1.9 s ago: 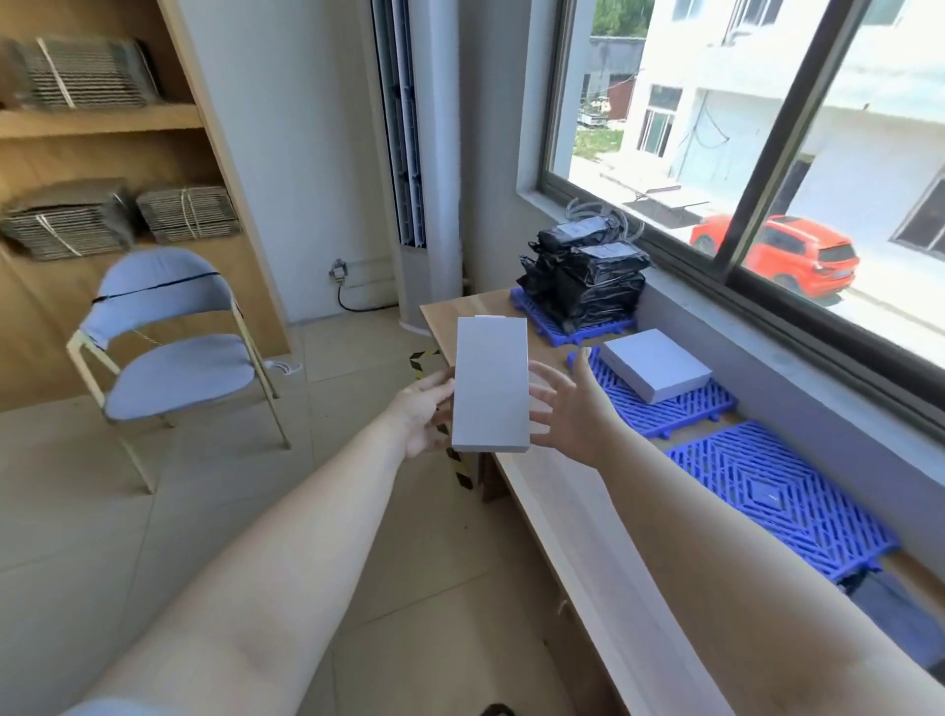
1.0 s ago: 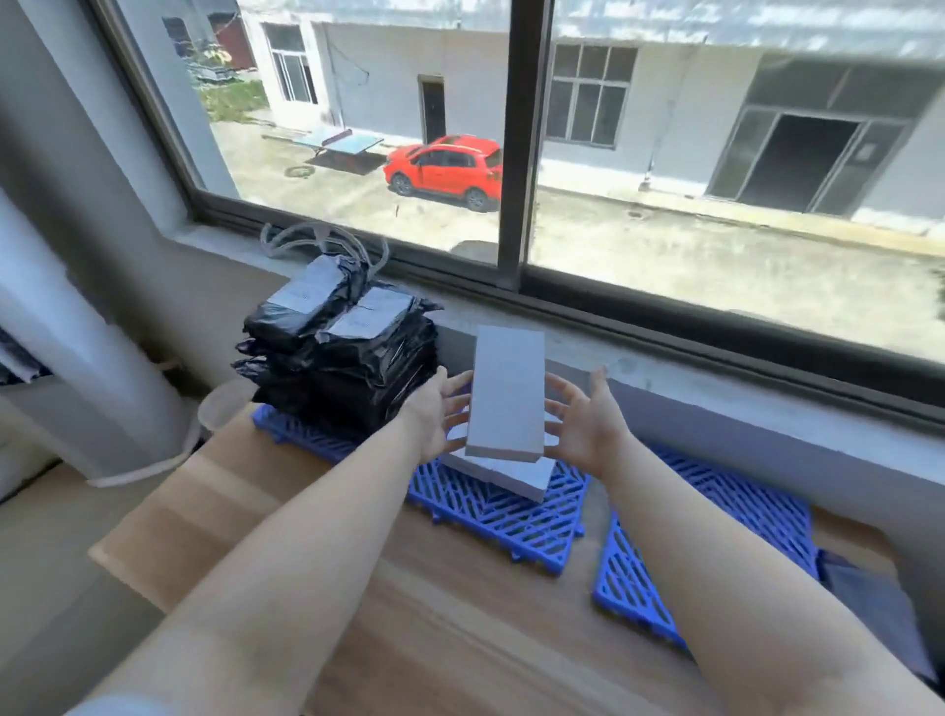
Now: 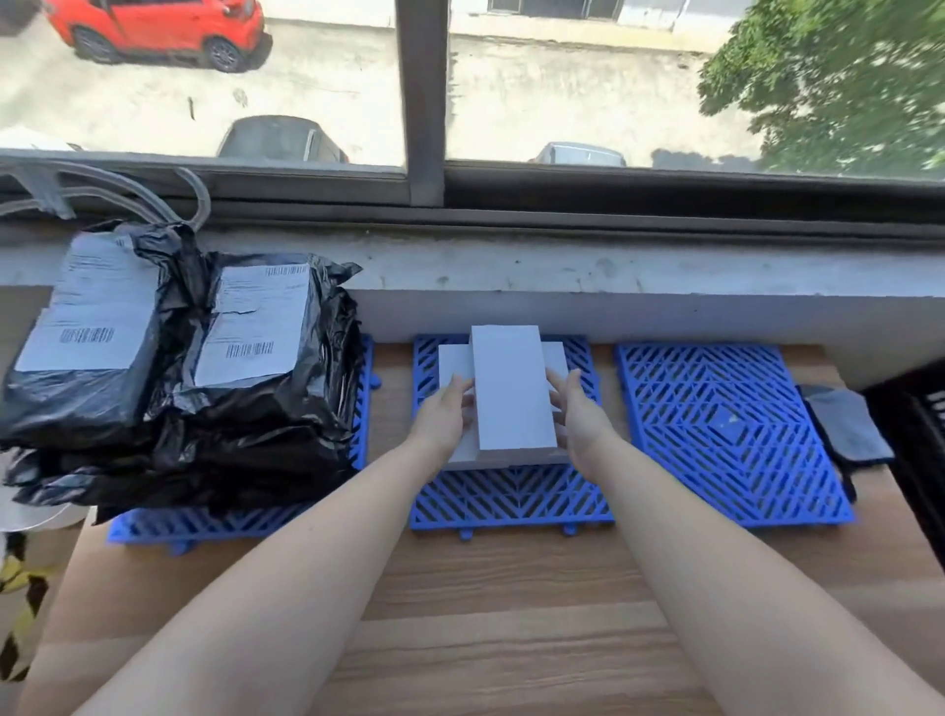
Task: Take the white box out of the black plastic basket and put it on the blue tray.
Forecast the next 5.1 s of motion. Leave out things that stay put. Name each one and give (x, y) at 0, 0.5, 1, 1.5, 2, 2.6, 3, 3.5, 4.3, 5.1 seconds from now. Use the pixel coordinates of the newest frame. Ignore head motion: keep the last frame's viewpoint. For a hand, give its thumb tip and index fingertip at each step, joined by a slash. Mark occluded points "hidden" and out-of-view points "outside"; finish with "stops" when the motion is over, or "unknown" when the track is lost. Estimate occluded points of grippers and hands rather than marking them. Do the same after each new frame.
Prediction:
left hand: (458, 372)/(476, 376) (615, 451)/(628, 392) outside outside outside outside outside outside outside outside
right hand: (566, 364)/(536, 367) (650, 475)/(653, 410) outside outside outside outside outside outside outside outside

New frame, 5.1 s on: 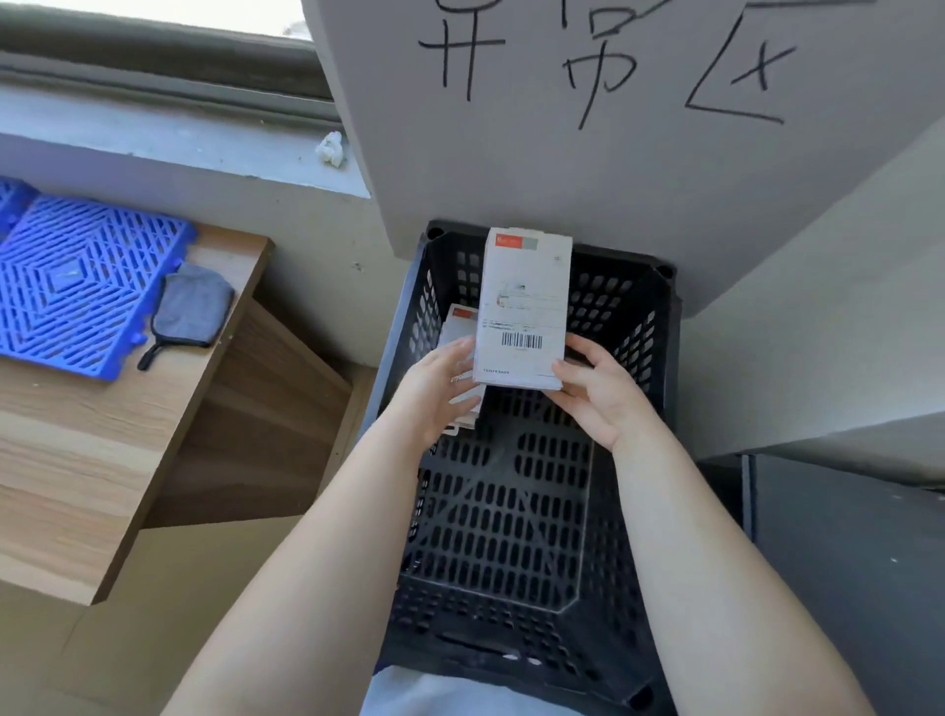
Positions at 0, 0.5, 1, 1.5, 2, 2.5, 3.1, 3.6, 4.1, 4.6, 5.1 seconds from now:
white box with orange logo and one barcode: (523, 309) (329, 236) outside outside outside outside (40, 265) (26, 262) stops
left hand: (473, 344)/(478, 344) (278, 335)/(282, 309) outside outside outside outside outside outside (81, 573)/(121, 530) (237, 558)/(268, 503) (393, 400)/(404, 354)
right hand: (551, 367)/(553, 339) (400, 315)/(391, 262) outside outside outside outside (6, 276)/(11, 280) outside (85, 624)/(134, 577) (252, 627)/(296, 580) (414, 459)/(451, 413)

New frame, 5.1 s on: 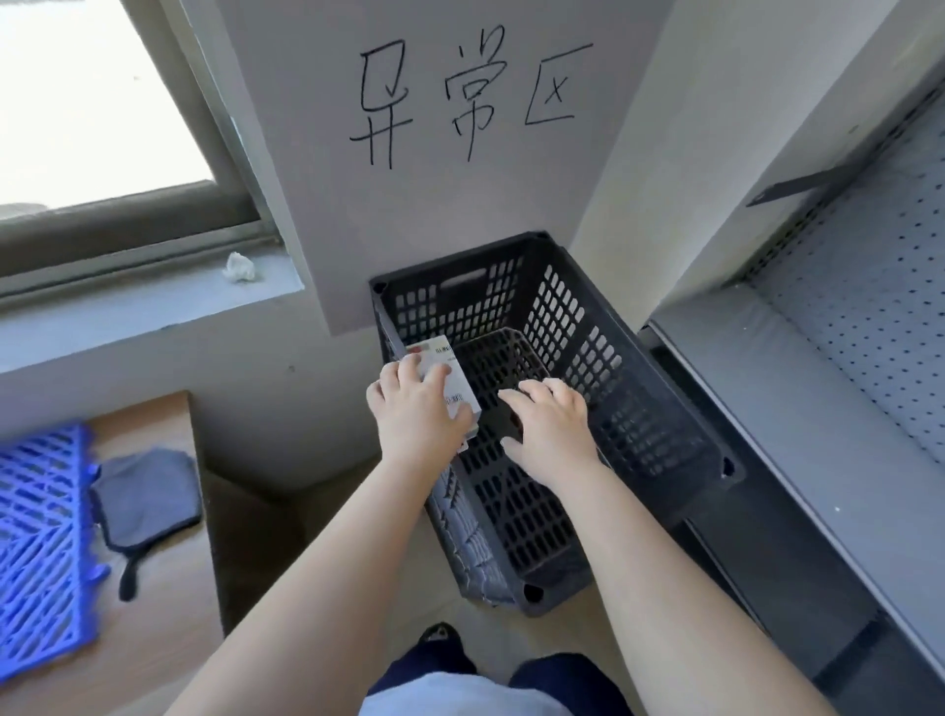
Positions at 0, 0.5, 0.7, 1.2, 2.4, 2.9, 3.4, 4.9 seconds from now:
white box with product picture and two barcodes: (446, 381) (446, 381) (446, 381) (443, 373) (471, 268) (309, 369) outside outside
left hand: (462, 402)/(442, 369) (502, 412)/(475, 388) (486, 411)/(450, 380) (453, 392)/(423, 392) (476, 337)/(458, 318) (332, 491)/(308, 475) outside outside
right hand: (504, 433)/(503, 386) (517, 375)/(486, 351) (511, 374)/(482, 358) (490, 372)/(470, 393) (533, 293)/(517, 280) (427, 403)/(390, 368) outside outside

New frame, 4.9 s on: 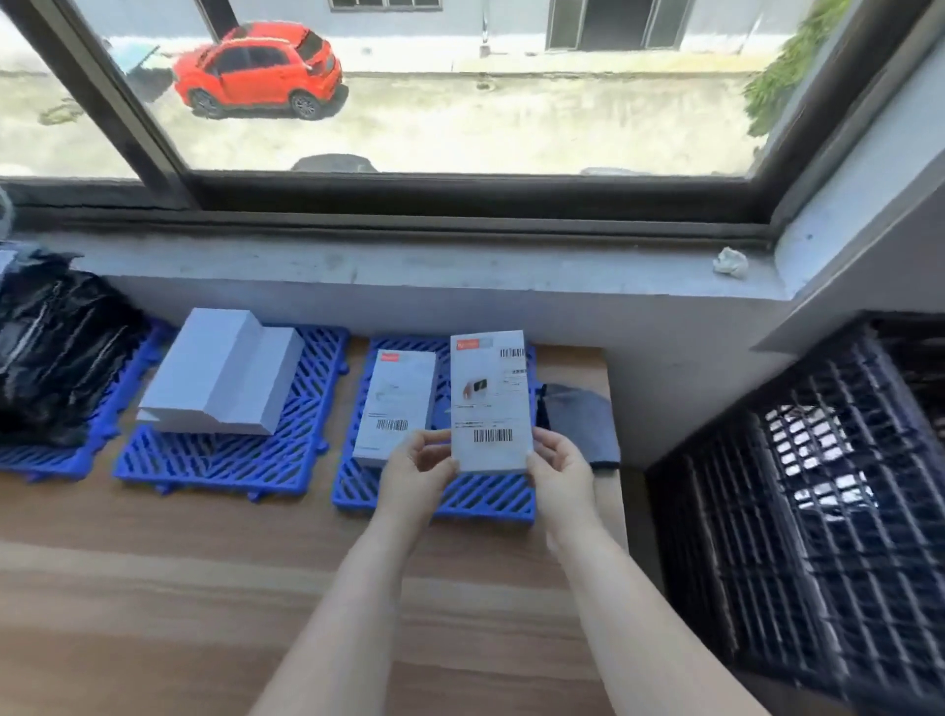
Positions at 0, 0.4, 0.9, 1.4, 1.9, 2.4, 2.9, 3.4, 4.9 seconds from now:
white box with product picture and two barcodes: (490, 400) (465, 418) (475, 404) stops
white power bank box with hang tab: (827, 465) (827, 465) (827, 465) (827, 465) (827, 465) (827, 465) (827, 465) (827, 465) (931, 451)
left hand: (453, 461)/(454, 440) (403, 443)/(414, 415) (419, 428)/(412, 389) (451, 420)/(456, 391) (808, 573)/(822, 525) outside outside outside (889, 469)/(906, 465)
right hand: (526, 453)/(526, 433) (496, 459)/(497, 444) (446, 430)/(464, 397) (498, 455)/(500, 411) (942, 646)/(937, 585) outside outside outside outside

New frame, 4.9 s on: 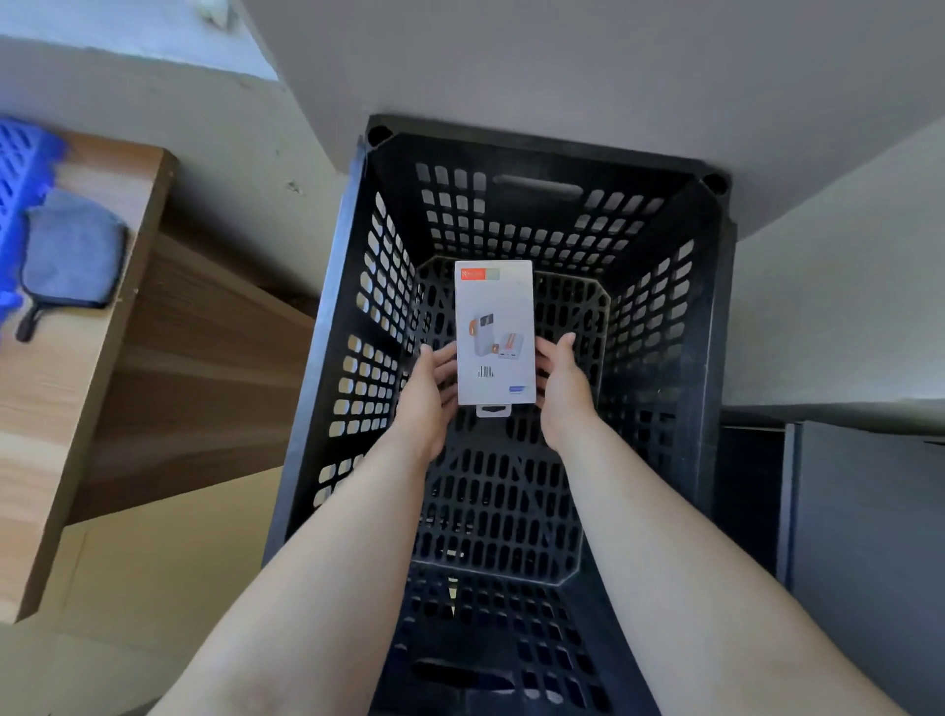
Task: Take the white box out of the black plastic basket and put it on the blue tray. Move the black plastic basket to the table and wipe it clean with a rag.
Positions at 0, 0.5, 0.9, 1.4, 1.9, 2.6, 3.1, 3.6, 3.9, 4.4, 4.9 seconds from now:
white power bank box with hang tab: (495, 332) (492, 273) (275, 245) outside outside outside outside outside outside stops
left hand: (425, 347)/(468, 345) (395, 316)/(444, 305) (117, 372)/(166, 328) outside outside outside outside outside outside unknown
right hand: (570, 329)/(522, 334) (551, 337)/(548, 289) (372, 348)/(341, 266) outside outside outside outside outside outside outside unknown

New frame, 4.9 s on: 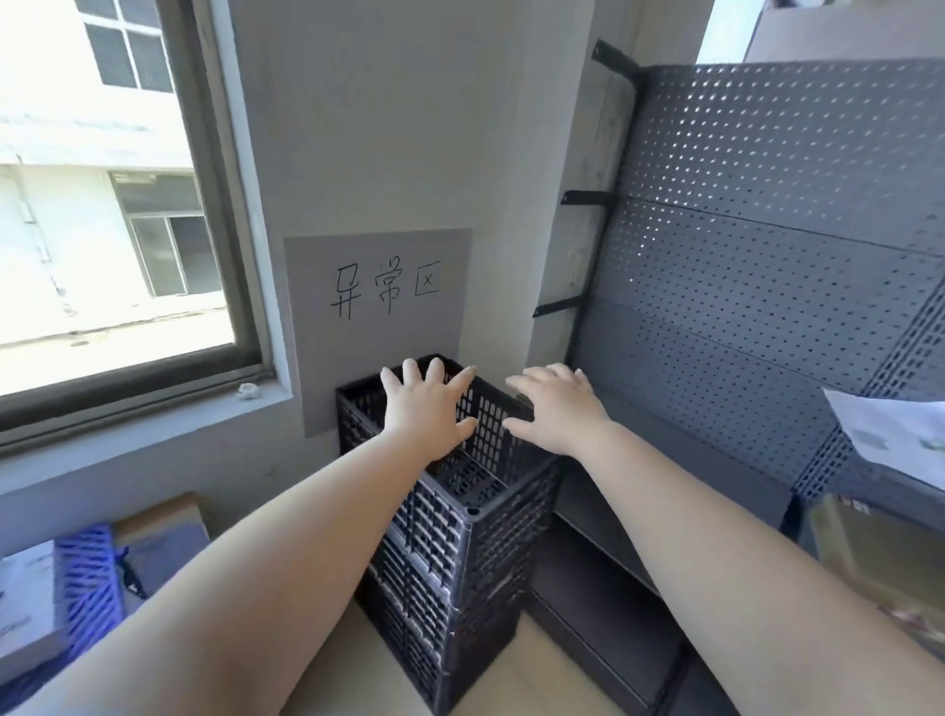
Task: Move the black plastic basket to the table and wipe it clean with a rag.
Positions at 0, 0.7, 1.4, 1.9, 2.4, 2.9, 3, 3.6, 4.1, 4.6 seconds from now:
black plastic basket: (455, 465) (455, 465) (455, 465) (454, 464) (452, 459) (420, 455) (407, 463) outside outside outside
left hand: (477, 414)/(470, 357) (457, 347)/(447, 314) (420, 445)/(400, 415) (376, 413)/(388, 433) (372, 413)/(388, 426) (306, 407)/(346, 427) (289, 413)/(332, 433) outside unknown
right hand: (503, 415)/(507, 374) (506, 347)/(506, 323) (494, 402)/(479, 385) (496, 370)/(488, 390) (496, 364)/(486, 382) (452, 311)/(435, 349) (430, 304)/(420, 346) (188, 402)/(229, 459) outside outside

